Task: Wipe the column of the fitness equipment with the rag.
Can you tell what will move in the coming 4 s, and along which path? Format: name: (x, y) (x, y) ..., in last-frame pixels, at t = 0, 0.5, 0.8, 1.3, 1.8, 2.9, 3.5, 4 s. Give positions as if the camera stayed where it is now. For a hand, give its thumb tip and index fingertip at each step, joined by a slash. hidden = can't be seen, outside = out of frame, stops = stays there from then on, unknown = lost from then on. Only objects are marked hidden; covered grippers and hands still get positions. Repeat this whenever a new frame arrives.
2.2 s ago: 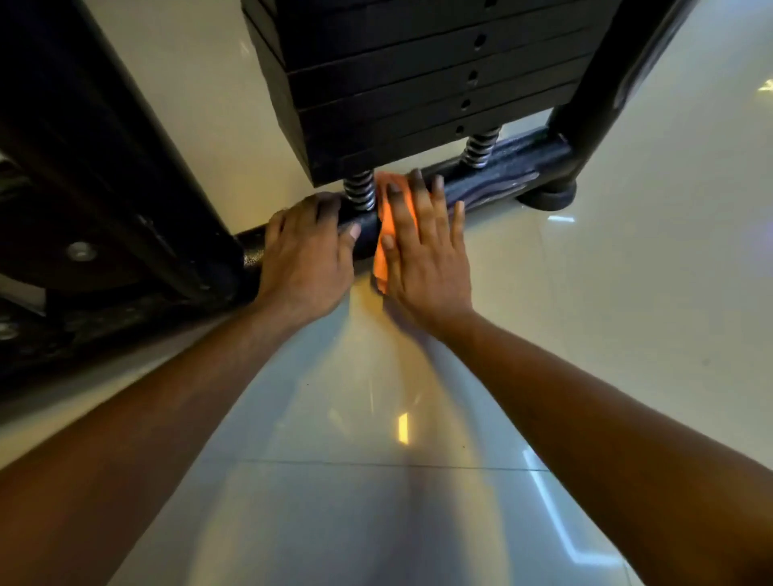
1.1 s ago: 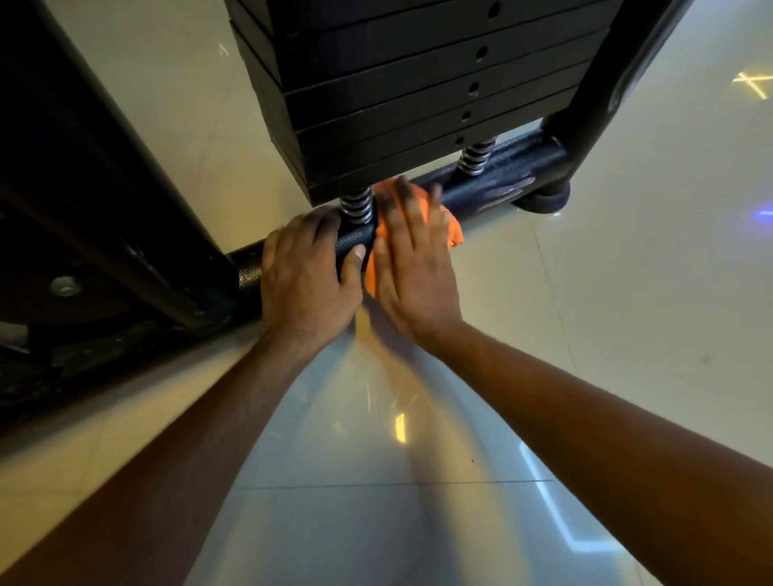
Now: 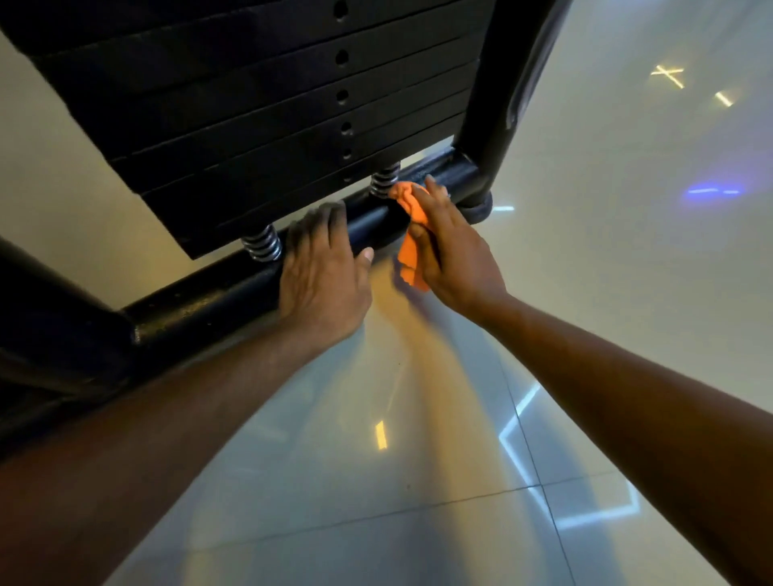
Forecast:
orange rag: (415, 230) (427, 204) (412, 216) (432, 199) (454, 183) (442, 199) (437, 297) hidden
left hand: (366, 248)/(335, 201) (368, 223)/(344, 192) (366, 222)/(345, 189) (381, 221)/(352, 187) (390, 215)/(359, 192) (383, 219)/(359, 190) (397, 311)/(389, 264) unknown
right hand: (411, 222)/(414, 175) (397, 222)/(407, 173) (389, 233)/(405, 178) (425, 207)/(427, 156) (439, 193)/(443, 146) (436, 191)/(444, 149) (438, 287)/(432, 260) unknown

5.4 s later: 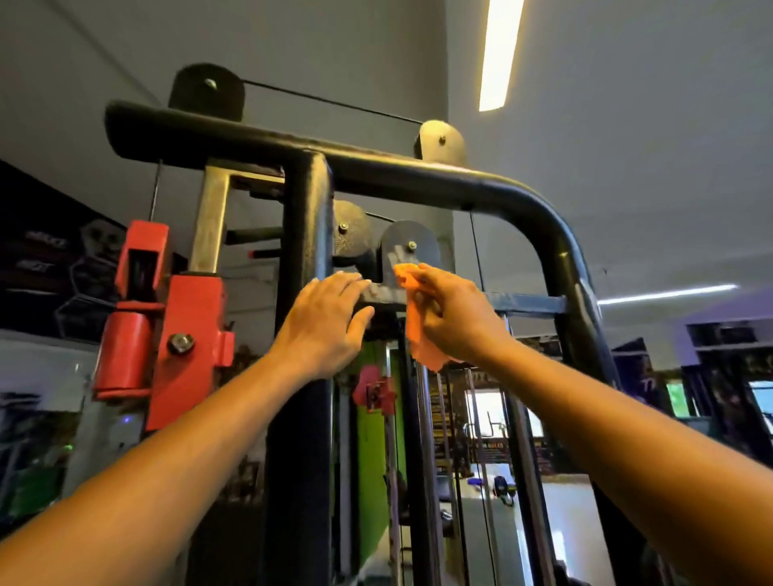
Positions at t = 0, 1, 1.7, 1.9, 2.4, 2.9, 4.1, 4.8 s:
orange rag: (424, 314) (376, 293) (417, 298) (434, 265) (421, 266) (423, 287) (494, 303) (521, 321)
left hand: (371, 308)/(369, 278) (326, 274)/(334, 250) (354, 294)/(358, 268) (377, 267)/(376, 239) (375, 265)/(377, 233) (382, 271)/(379, 235) (416, 305)/(429, 275) (482, 314)/(475, 279)
right hand: (418, 296)/(406, 269) (351, 305)/(349, 270) (409, 286)/(410, 257) (415, 249)/(430, 219) (396, 259)/(406, 226) (399, 288)/(401, 253) (469, 296)/(473, 269) (504, 321)/(499, 291)

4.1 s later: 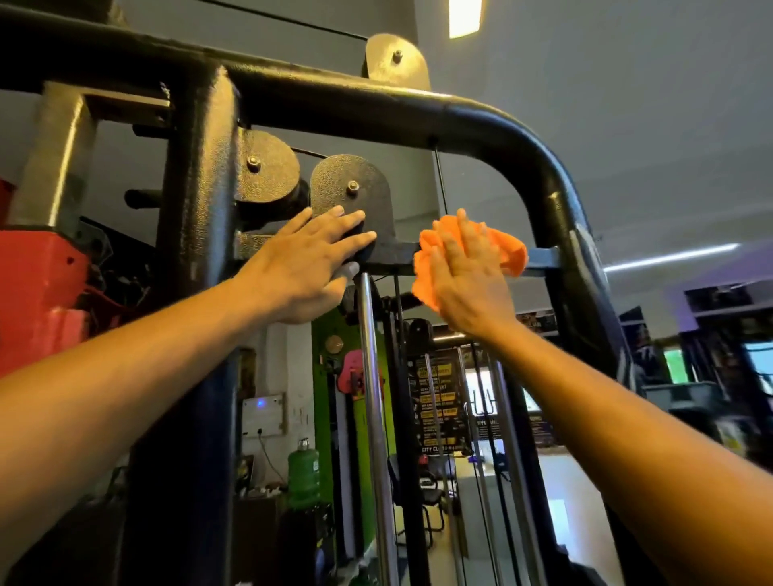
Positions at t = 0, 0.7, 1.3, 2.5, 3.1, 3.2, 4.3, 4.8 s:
orange rag: (465, 257) (503, 281) (547, 261) (595, 266) (576, 231) (570, 215) (586, 267) (608, 316)
left hand: (356, 264)/(374, 224) (448, 272)/(440, 229) (490, 269)/(475, 230) (580, 224)/(569, 241) (543, 168)/(555, 200) (546, 171)/(548, 197) (567, 181)/(562, 203) (583, 253)/(580, 273)
right hand: (431, 250)/(436, 214) (480, 282)/(473, 243) (527, 273)/(528, 230) (581, 256)/(592, 220) (566, 219)/(574, 185) (561, 205)/(570, 172) (582, 258)/(590, 219) (586, 321)/(601, 273)

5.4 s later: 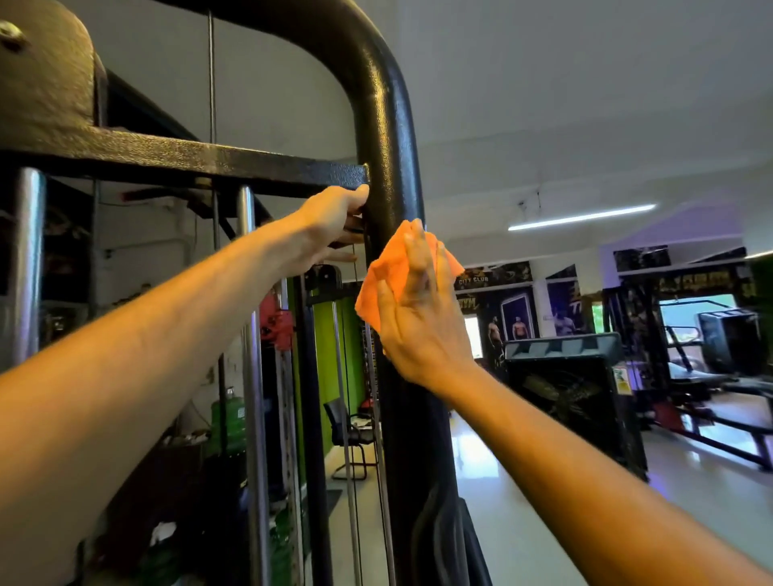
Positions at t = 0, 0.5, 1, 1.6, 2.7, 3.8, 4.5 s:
orange rag: (405, 278) (406, 302) (393, 265) (392, 267) (412, 319) (430, 378) (442, 498)
left hand: (368, 187)/(385, 216) (361, 191)/(384, 220) (335, 176)/(367, 225) (341, 184)/(375, 229) (384, 279)/(382, 268) (399, 313)/(395, 301) (411, 382)/(395, 357)
right hand: (380, 283)/(417, 232) (374, 317)/(405, 256) (367, 275)/(412, 217) (365, 277)/(413, 220) (392, 325)/(425, 270) (407, 400)/(432, 340) (417, 523)/(436, 456)

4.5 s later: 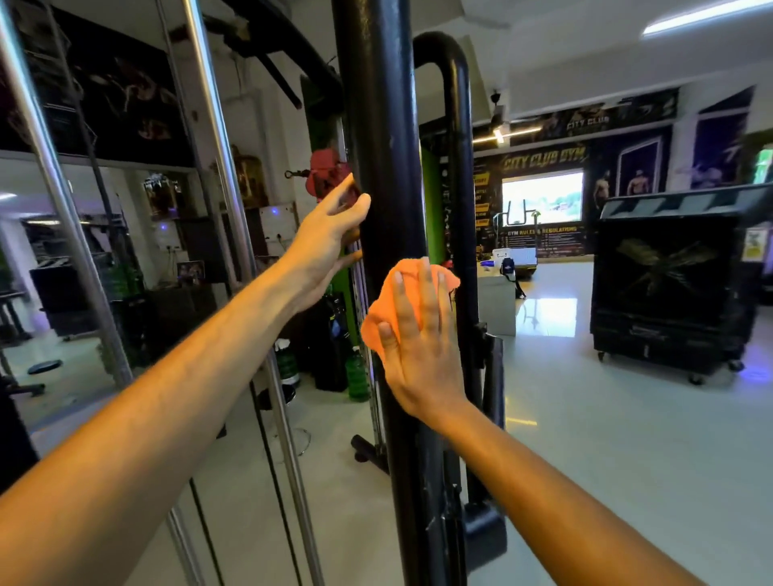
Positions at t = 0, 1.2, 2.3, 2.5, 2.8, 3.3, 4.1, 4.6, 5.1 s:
orange rag: (406, 304) (395, 322) (403, 403) (413, 493) (406, 446) (427, 498) (439, 518) (452, 566) outside
left hand: (375, 199)/(371, 177) (374, 284)/(364, 257) (377, 354)/(375, 332) (381, 374)/(377, 351) (384, 385)/(380, 367) (392, 438)/(385, 416) (399, 474)/(391, 455) (404, 510)/(391, 491) (404, 546)/(399, 524)
right hand: (382, 321)/(404, 271) (382, 326)/(419, 286) (388, 409)/(425, 375) (395, 504)/(430, 467) (395, 450)/(437, 419) (407, 503)/(443, 472) (407, 532)/(449, 498) outside/(449, 563) outside

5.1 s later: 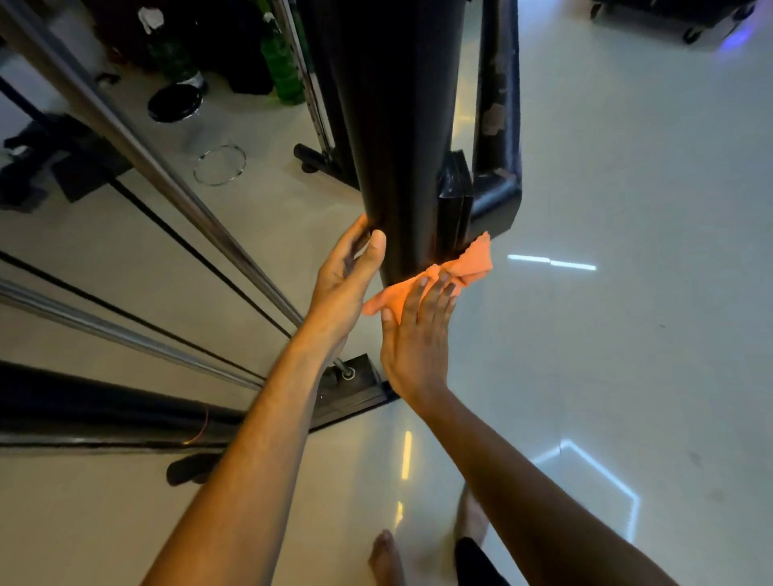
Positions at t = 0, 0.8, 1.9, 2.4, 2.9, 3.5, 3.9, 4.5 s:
orange rag: (429, 284) (419, 327) (403, 344) (407, 353) (413, 365) (411, 371) (414, 373) (413, 364)
left hand: (381, 240)/(369, 216) (389, 282)/(388, 264) (381, 307)/(386, 273) (396, 329)/(385, 296) (404, 342)/(387, 307) (407, 353)/(397, 327) stops
right hand: (388, 310)/(432, 274) (395, 330)/(432, 306) (393, 336)/(417, 323) (398, 348)/(425, 334) (404, 367)/(424, 349) (404, 368)/(427, 356) (407, 375)/(425, 359) (406, 367)/(426, 352)

